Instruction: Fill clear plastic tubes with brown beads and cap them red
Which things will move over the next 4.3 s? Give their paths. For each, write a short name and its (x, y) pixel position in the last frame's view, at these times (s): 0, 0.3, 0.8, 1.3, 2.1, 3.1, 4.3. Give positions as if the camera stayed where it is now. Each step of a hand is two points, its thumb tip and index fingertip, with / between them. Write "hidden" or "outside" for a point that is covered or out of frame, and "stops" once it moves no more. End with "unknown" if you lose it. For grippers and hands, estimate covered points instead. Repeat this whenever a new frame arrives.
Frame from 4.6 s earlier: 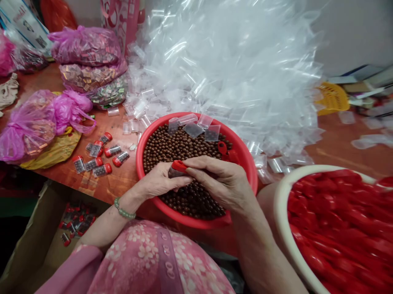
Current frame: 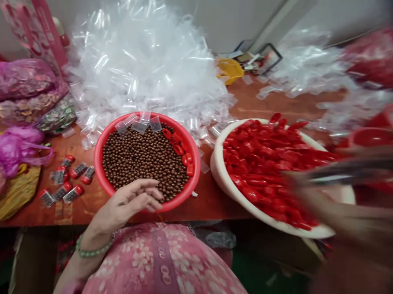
clear plastic tube: hidden (144, 179) (137, 184) (76, 220) (74, 174) (81, 162) (81, 162)
red plastic cap: hidden (144, 166) (134, 172) (71, 211) (69, 172) (75, 160) (75, 160)
clear plastic tube: (121, 129) (121, 129) (121, 129) (121, 129) (121, 129) (121, 133) (126, 145)
clear plastic tube: (130, 120) (130, 120) (130, 120) (130, 120) (130, 120) (127, 129) (158, 158)
left hand: (146, 193)/(158, 184) (133, 164)/(155, 174) (131, 172)/(142, 185) (67, 217)/(76, 203) (74, 170)/(70, 165) (120, 137)/(121, 133) (127, 153)/(127, 138)

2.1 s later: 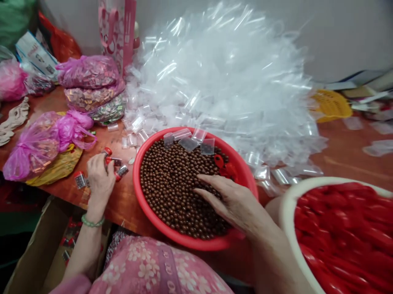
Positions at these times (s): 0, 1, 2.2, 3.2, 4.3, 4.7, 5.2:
clear plastic tube: (111, 164) (120, 157) stops
red plastic cap: (108, 161) (115, 153) stops
clear plastic tube: (168, 140) (168, 140) (171, 155) hidden (183, 174) (180, 177) (176, 178)
clear plastic tube: (182, 134) (177, 138) (205, 182) (195, 178) (200, 174) (196, 179) (197, 180)
left hand: (113, 161)/(110, 155) (166, 143)/(168, 140) (169, 162)/(175, 147) (165, 171)/(164, 174) (186, 188)/(192, 174) (182, 191)/(191, 174) (180, 191)/(188, 177)
right hand: (197, 190)/(194, 179) (182, 139)/(181, 138) (211, 181)/(203, 183) (191, 186)/(190, 175) (195, 181)/(197, 175) (192, 185)/(194, 179) (200, 186)/(198, 169)

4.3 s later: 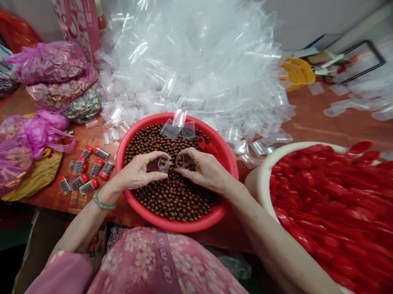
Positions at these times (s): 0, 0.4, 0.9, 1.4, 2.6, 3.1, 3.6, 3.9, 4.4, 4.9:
clear plastic tube: (163, 164) (161, 168) (157, 170) (142, 166) (150, 171) (138, 177) (131, 180) (134, 180) (141, 189) (139, 191)
red plastic cap: hidden hidden hidden hidden (208, 168) (154, 182) (151, 187) (150, 186) (158, 203) (155, 206)
left hand: (168, 178)/(173, 162) (164, 182)/(171, 163) (161, 183)/(168, 167) (151, 169)/(154, 159) (164, 181)/(163, 167) (150, 182)/(150, 173) (146, 182)/(144, 175) (149, 182)/(151, 174) (159, 203)/(157, 194) (159, 204)/(158, 192)
right hand: (178, 169)/(179, 162) (176, 173)/(177, 167) (182, 173)/(178, 156) (199, 143)/(193, 142) (209, 159)/(209, 153) (169, 188)/(168, 188) (168, 196)/(161, 195) (169, 196)/(156, 194) (161, 206)/(153, 195) unknown

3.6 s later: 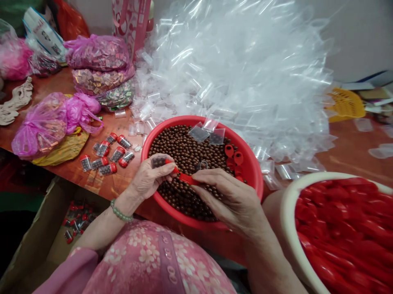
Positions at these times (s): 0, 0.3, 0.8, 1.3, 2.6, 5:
clear plastic tube: (160, 163) (162, 164) (168, 174) (164, 177) (163, 195) hidden
red plastic cap: (179, 173) (179, 172) (184, 189) (179, 192) (166, 187) hidden
left hand: (177, 166)/(172, 163) (181, 167)/(179, 163) (188, 188)/(183, 181) (185, 190)/(183, 180) (188, 211)/(173, 206) (64, 212)/(62, 209)
right hand: (195, 185)/(190, 181) (196, 185)/(186, 180) (186, 192)/(181, 180) unknown

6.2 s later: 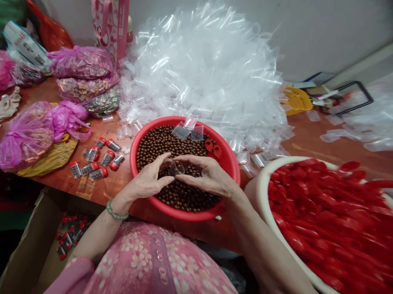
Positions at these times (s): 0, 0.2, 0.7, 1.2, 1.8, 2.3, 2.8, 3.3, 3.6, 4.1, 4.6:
clear plastic tube: (174, 168) (170, 171) (169, 167) (169, 165) (176, 162) (170, 164) (158, 159) (159, 159) (160, 159) (162, 162) (166, 168)
red plastic cap: hidden hidden hidden hidden (222, 171) (187, 164) (172, 164) (176, 161) (175, 161) (181, 160) (171, 161)
left hand: (174, 180)/(175, 155) (176, 180)/(176, 159) (173, 175)/(179, 164) (173, 171)/(173, 166) (183, 168)/(178, 162) (182, 165)/(179, 162) (172, 158)/(168, 158) (169, 155)/(168, 161) (171, 158)/(170, 160) (180, 165)/(174, 162) (189, 173)/(174, 180)
right hand: (177, 176)/(170, 163) (176, 178)/(166, 165) (173, 173)/(173, 166) (188, 168)/(189, 163) (217, 184)/(216, 179) (189, 170)/(186, 166) (172, 178)/(173, 168) (178, 169)/(181, 151) (175, 166)/(173, 156) (182, 165)/(182, 159) (171, 162)/(174, 161)

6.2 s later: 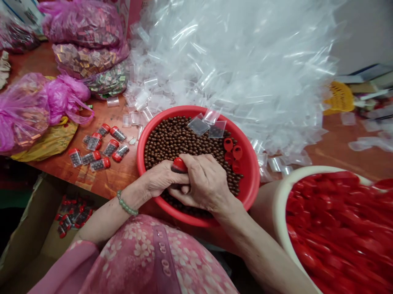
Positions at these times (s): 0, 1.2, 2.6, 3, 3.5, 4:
clear plastic tube: (198, 126) (196, 125) (189, 154) (189, 156) (186, 165) (185, 160)
left hand: (205, 182)/(188, 186) (62, 203)/(57, 200) (187, 160)/(196, 154) (187, 162)/(193, 156) (188, 171)/(194, 170) (187, 165)/(190, 162)
right hand: (173, 181)/(176, 157) (190, 131)/(191, 125) (188, 151)/(188, 161) (203, 161)/(198, 157) (188, 173)/(191, 169) (198, 177)/(196, 166)

